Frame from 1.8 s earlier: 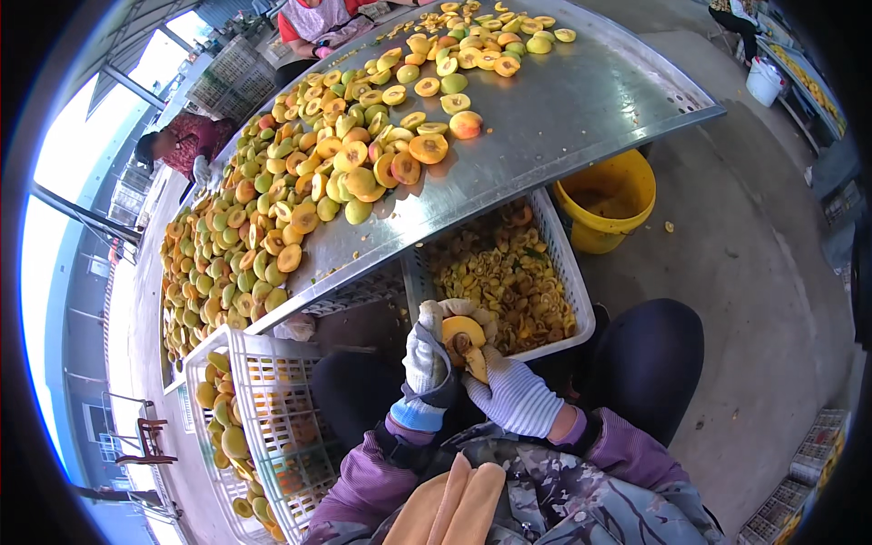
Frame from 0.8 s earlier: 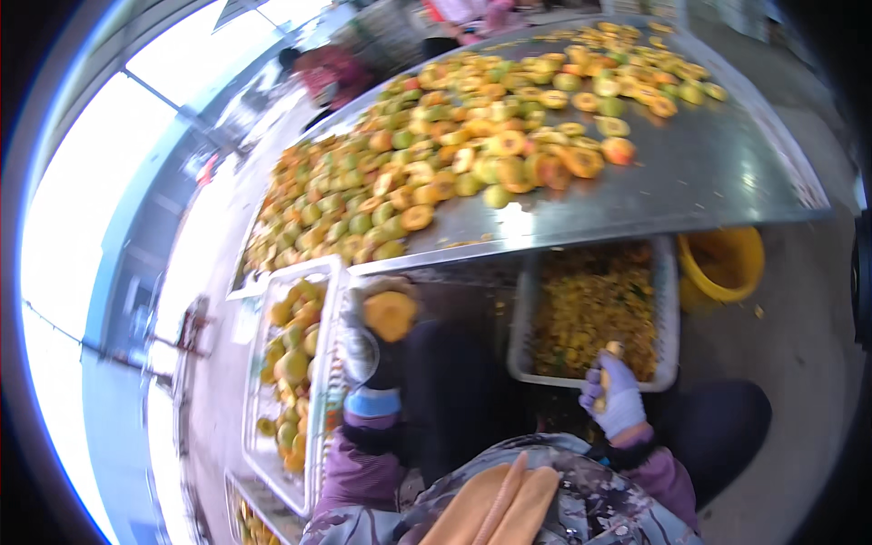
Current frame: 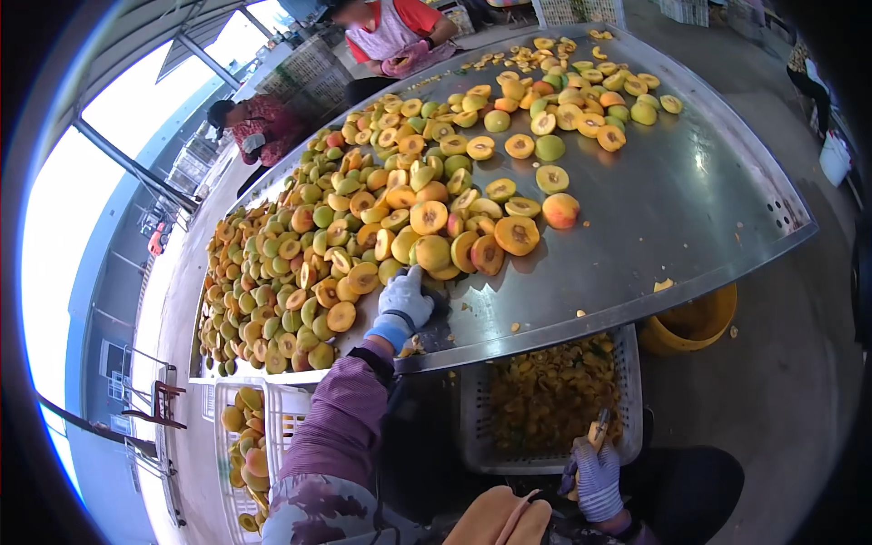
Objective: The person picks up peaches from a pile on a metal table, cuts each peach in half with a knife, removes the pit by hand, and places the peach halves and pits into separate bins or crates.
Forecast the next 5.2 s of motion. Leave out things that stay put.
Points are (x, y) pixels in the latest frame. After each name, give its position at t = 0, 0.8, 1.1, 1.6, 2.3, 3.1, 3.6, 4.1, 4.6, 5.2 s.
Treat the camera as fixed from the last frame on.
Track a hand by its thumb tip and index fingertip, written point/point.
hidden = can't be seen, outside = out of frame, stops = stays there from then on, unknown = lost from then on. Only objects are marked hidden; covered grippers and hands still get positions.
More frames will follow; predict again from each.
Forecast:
wooden-handled pitting knife: (595, 436) (529, 468) (522, 478) (528, 496) (572, 460) (578, 440) (551, 447) (520, 460) (517, 468) (526, 483)
yellow-green peach half: (409, 278) (513, 468) (521, 482) (536, 481) hidden hidden hidden hidden hidden hidden
large yellow-orange peach half: (432, 252) (432, 252) (432, 252) (432, 252) (432, 252) (444, 320) (385, 312) (487, 440) (507, 464) (533, 453)
left hand: (427, 297)/(418, 269) (478, 440)/(526, 424) (485, 445)/(534, 443) (508, 451)/(556, 444) (287, 375)/(275, 356) (445, 338)/(435, 302) (391, 308)/(384, 297) (456, 412)/(500, 399) (476, 421)/(525, 431) (542, 439)/(538, 438)
right hand: (577, 441)/(577, 446) (521, 484)/(544, 469) (512, 493)/(535, 472) (514, 513)/(525, 534) (565, 445)/(563, 460) (561, 444)/(561, 457) (529, 458)/(534, 461) (505, 475)/(531, 457) (507, 484)/(522, 465) (503, 492)/(502, 476)

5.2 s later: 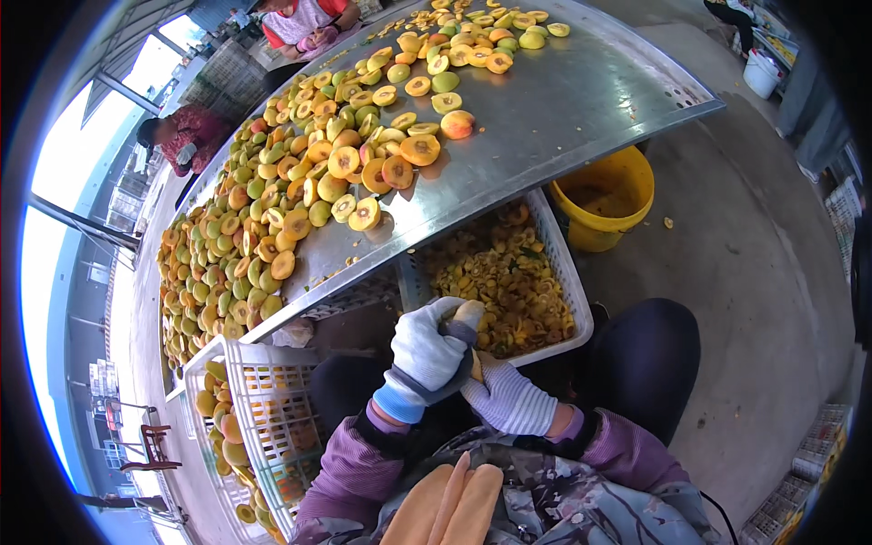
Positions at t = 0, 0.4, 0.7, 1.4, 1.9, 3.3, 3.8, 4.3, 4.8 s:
wooden-handled pitting knife: (476, 367) (473, 369) (471, 372) (503, 359) (509, 340) (475, 347) (471, 369) (470, 374) (528, 357)
large yellow-orange peach half: (466, 322) (471, 334) (471, 334) (247, 387) hidden hidden hidden hidden hidden
yellow peach half: (364, 214) (364, 214) (364, 214) (364, 214) (364, 214) (452, 333) (456, 341) (462, 341) (251, 380)
left hand: (471, 307)/(471, 314) (449, 303)/(482, 319) (449, 299)/(485, 320) (224, 384)/(235, 361) (250, 320)/(238, 303) (407, 320)/(449, 299) (419, 315)/(462, 316) (414, 295)/(473, 317) (236, 388)/(233, 369)
right hand: (453, 379)/(450, 366) (452, 393)/(452, 404) (458, 380)/(465, 403) (490, 348)/(492, 358) (508, 356)/(517, 324) (473, 366)/(489, 340) (457, 390)/(466, 362) (461, 394)/(476, 416) (522, 326)/(521, 343)

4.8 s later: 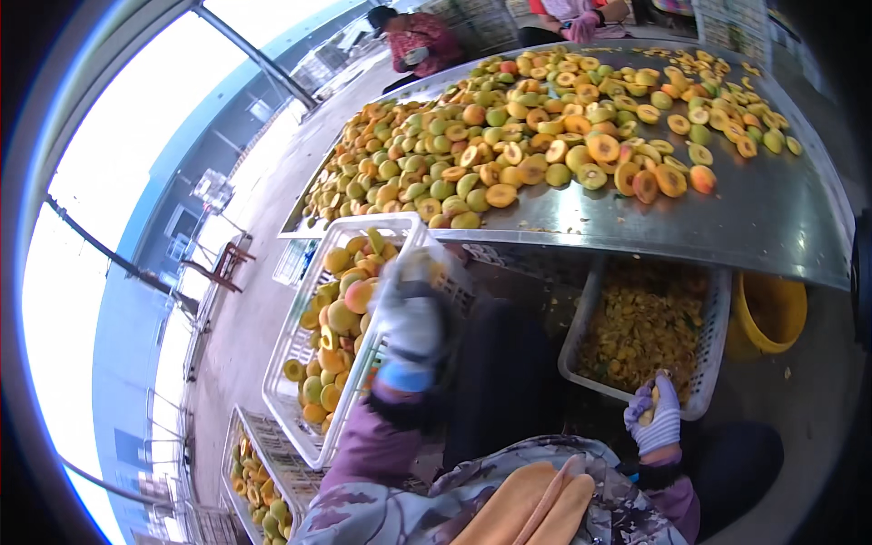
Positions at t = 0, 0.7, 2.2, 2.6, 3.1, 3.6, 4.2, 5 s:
wooden-handled pitting knife: (651, 399) (685, 370) (620, 376) (624, 374) (625, 386) (632, 394) (628, 396) (669, 372)
pale green peach half: (591, 176) (579, 174) (658, 347) (653, 344) (650, 354) (662, 362) hidden hidden
left hand: (414, 267)/(422, 249) (575, 178)/(553, 167) (636, 314)/(653, 332) (625, 304)/(647, 329) (646, 317)/(647, 352) (665, 318)/(664, 357) (320, 277)/(307, 271) (600, 206)/(600, 191)
right hand: (663, 371)/(654, 384) (675, 367)/(667, 382) (607, 388)/(631, 371) (612, 387)/(631, 378) (609, 387)/(610, 374) (615, 395)/(603, 406) (633, 369)/(623, 380) (658, 374)/(658, 378)

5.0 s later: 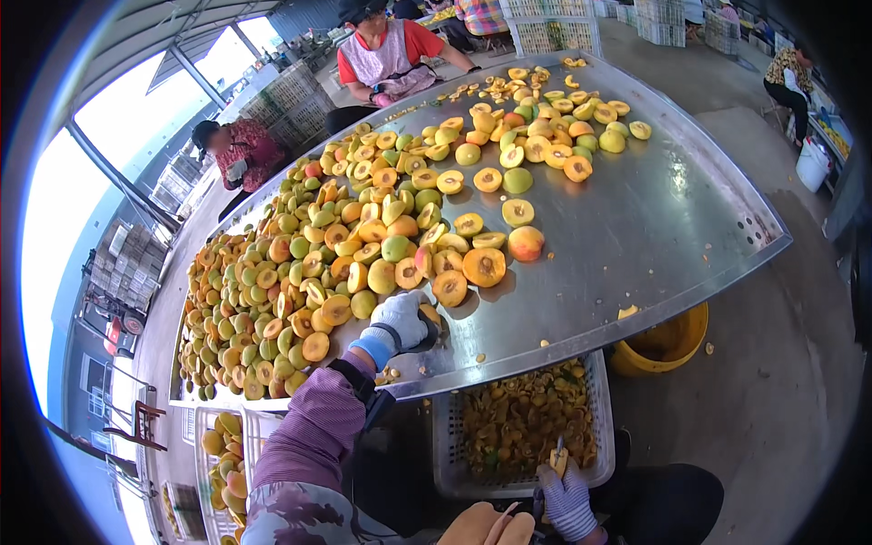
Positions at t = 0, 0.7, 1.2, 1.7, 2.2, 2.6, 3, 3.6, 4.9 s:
wooden-handled pitting knife: (557, 461) (509, 486) (498, 498) (501, 530) (487, 538) (544, 490) (549, 475) (570, 466) (496, 498)
yellow peach half: (428, 317) (495, 479) (489, 498) (503, 513) (492, 510) (259, 490) hidden hidden hidden
greenish-yellow peach half: (388, 321) (388, 321) (388, 321) (388, 321) (388, 321) (388, 321) (388, 321) (401, 323) (487, 500)
left hand: (425, 322)/(425, 300) (475, 467)/(496, 448) (453, 472)/(496, 465) (475, 498)/(517, 482) (458, 465)/(515, 486) (259, 479)/(257, 465) (245, 427)/(233, 412) (398, 335)/(394, 309) (452, 467)/(498, 465)
right hand: (544, 470)/(548, 469) (503, 500)/(524, 486) (488, 512)/(508, 495) (486, 537)/outside (486, 544)/outside (545, 463)/(539, 479) (538, 475)/(536, 484) (556, 475)/(551, 480) (482, 510)/(503, 492)

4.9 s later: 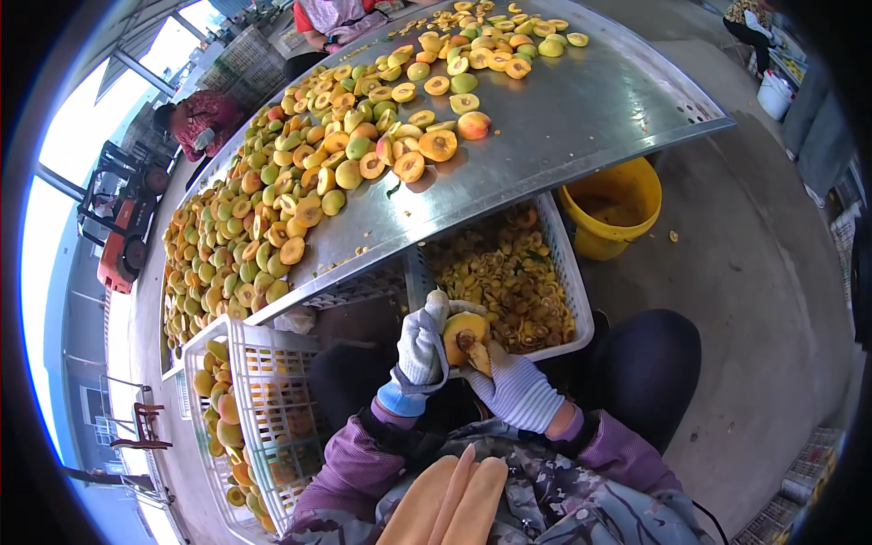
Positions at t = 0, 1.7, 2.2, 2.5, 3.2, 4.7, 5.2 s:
wooden-handled pitting knife: (478, 357) (533, 327) (527, 323) (477, 336) (474, 356) (485, 376) (490, 384)
yellow-green peach half: (332, 202) (332, 202) (366, 210) (430, 300) (461, 332) (492, 345) (334, 342)
left hand: (424, 303)/(472, 312) (319, 232)/(313, 209) (349, 208)/(367, 198) (405, 302)/(437, 275) (418, 331)/(453, 304) (486, 308)/(503, 336) (305, 344)/(357, 323)
right hand: (467, 372)/(485, 351) (520, 337)/(523, 344) (516, 335)/(524, 332) (467, 356)/(489, 331) (462, 373)/(480, 349) (471, 387)/(471, 394) (488, 389)/(491, 403)

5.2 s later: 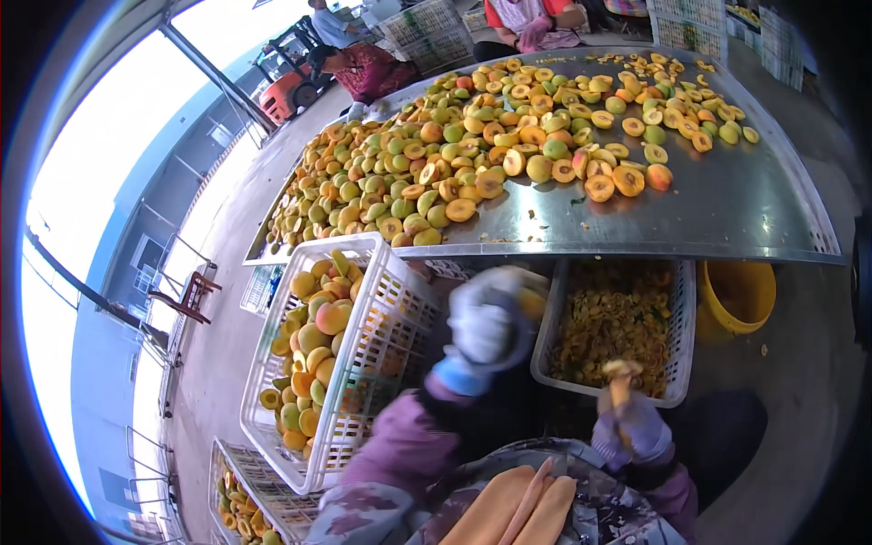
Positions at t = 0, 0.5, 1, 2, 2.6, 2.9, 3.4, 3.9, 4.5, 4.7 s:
wooden-handled pitting knife: (620, 392) (636, 366) (632, 361) (606, 366) (609, 368) (610, 367) (614, 383) (614, 382) (637, 385) (633, 387)
orange peach half: (599, 188) (599, 188) (593, 193) (611, 343) (624, 338) (624, 339) (634, 345) (630, 356) (411, 299) hidden
left hand: (502, 286)/(536, 293) (496, 212)/(498, 183) (595, 201)/(580, 187) (592, 308)/(618, 323) (597, 302)/(628, 318) (596, 305)/(628, 320) (639, 322)/(629, 337) (633, 304)/(646, 354) (377, 292)/(399, 268) (256, 332)/(258, 322)
right hand: (620, 395)/(609, 411) (620, 373)/(623, 379) (625, 368)/(643, 357) (599, 382)/(618, 371) (594, 379)/(620, 366) (596, 377)/(619, 367) (598, 389)/(597, 367) (604, 394)/(598, 419) (640, 361)/(633, 375) (637, 359)/(631, 373)

